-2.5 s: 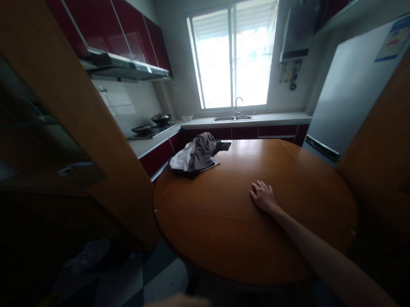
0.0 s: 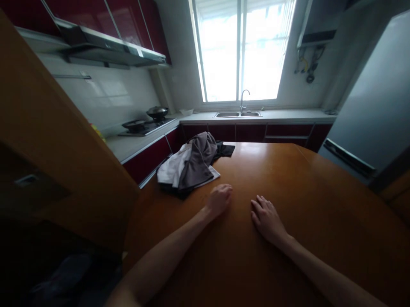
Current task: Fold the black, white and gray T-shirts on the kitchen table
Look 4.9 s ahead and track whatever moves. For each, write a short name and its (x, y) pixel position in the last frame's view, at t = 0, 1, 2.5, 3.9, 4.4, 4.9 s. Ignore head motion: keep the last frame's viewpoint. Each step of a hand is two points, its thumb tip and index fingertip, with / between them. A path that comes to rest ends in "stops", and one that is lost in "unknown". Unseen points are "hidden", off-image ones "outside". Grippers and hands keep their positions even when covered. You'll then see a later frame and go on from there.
gray printed T-shirt: (199, 159) (198, 158) (277, 181) (284, 181) stops
black T-shirt: (224, 151) (224, 151) (224, 151) (224, 151) (217, 149) (209, 148)
left hand: (226, 193)/(232, 190) (202, 179)/(204, 179) (228, 192)/(232, 189) (211, 174)/(212, 171) (228, 154)/(226, 151) (205, 154)/(207, 151)
right hand: (254, 212)/(251, 201) (256, 213)/(252, 203) (345, 193)/(344, 188) (341, 197)/(344, 198) (339, 197)/(341, 199) unknown

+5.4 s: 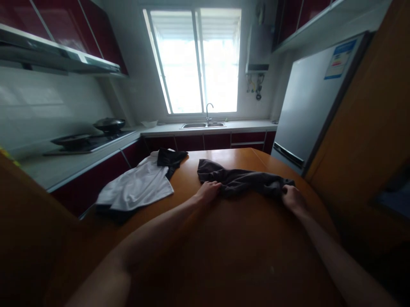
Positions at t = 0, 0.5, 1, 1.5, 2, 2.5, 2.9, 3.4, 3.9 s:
gray printed T-shirt: (242, 181) (241, 196) (235, 179) (233, 183) (233, 178) (233, 195) (232, 192) (227, 194) (226, 193)
right hand: (281, 191)/(281, 192) (324, 176)/(323, 176) (263, 134)/(262, 129) (252, 230)/(246, 222) (315, 190)/(310, 189) (274, 243)/(266, 236) (243, 250)/(239, 245) (243, 250)/(240, 244) (248, 257)/(248, 250)

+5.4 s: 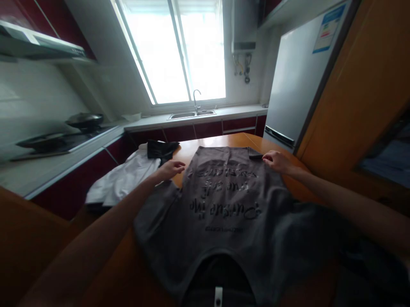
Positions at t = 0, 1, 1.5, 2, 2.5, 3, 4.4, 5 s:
gray printed T-shirt: (224, 203) (225, 198) (222, 194) (219, 186) (219, 184) stops
left hand: (187, 169)/(186, 168) (203, 145)/(200, 144) (194, 139)/(191, 136) (181, 147)/(181, 145) (197, 152)/(192, 149) (201, 149)/(198, 145) (147, 201)/(139, 200) (131, 200)/(129, 198)
right hand: (263, 160)/(261, 161) (269, 143)/(272, 145) unknown

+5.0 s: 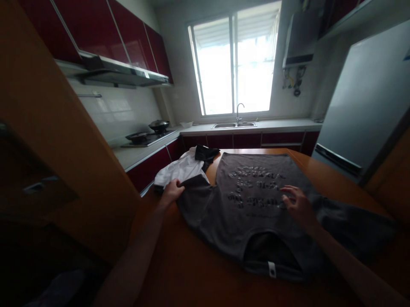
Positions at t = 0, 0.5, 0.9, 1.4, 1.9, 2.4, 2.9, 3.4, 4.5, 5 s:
left hand: (182, 188)/(181, 187) (198, 187)/(199, 181) (232, 214)/(235, 200) unknown
right hand: (284, 195)/(280, 190) (286, 194)/(281, 191) (336, 189)/(332, 188) (362, 207)/(373, 213) (391, 207)/(396, 202) (352, 258)/(340, 244) (364, 263)/(363, 266) (345, 195)/(343, 189) (278, 205)/(274, 190) (263, 215)/(262, 201)

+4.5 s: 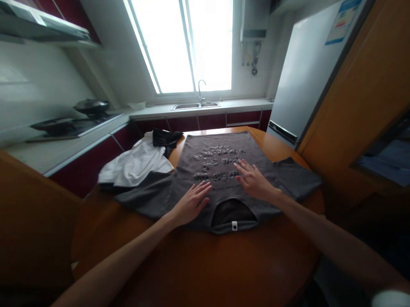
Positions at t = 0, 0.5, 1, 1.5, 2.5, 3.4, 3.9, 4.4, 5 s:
left hand: (209, 200)/(215, 186) (214, 215)/(219, 193) (214, 219)/(225, 201) (214, 216)/(224, 201) unknown
right hand: (237, 176)/(234, 164) (226, 188)/(226, 176) (229, 186)/(228, 175) (227, 190)/(229, 178) (237, 182)/(239, 172) (235, 181)/(236, 172) (236, 179)/(236, 173) (237, 179)/(235, 176) (237, 179)/(235, 177)

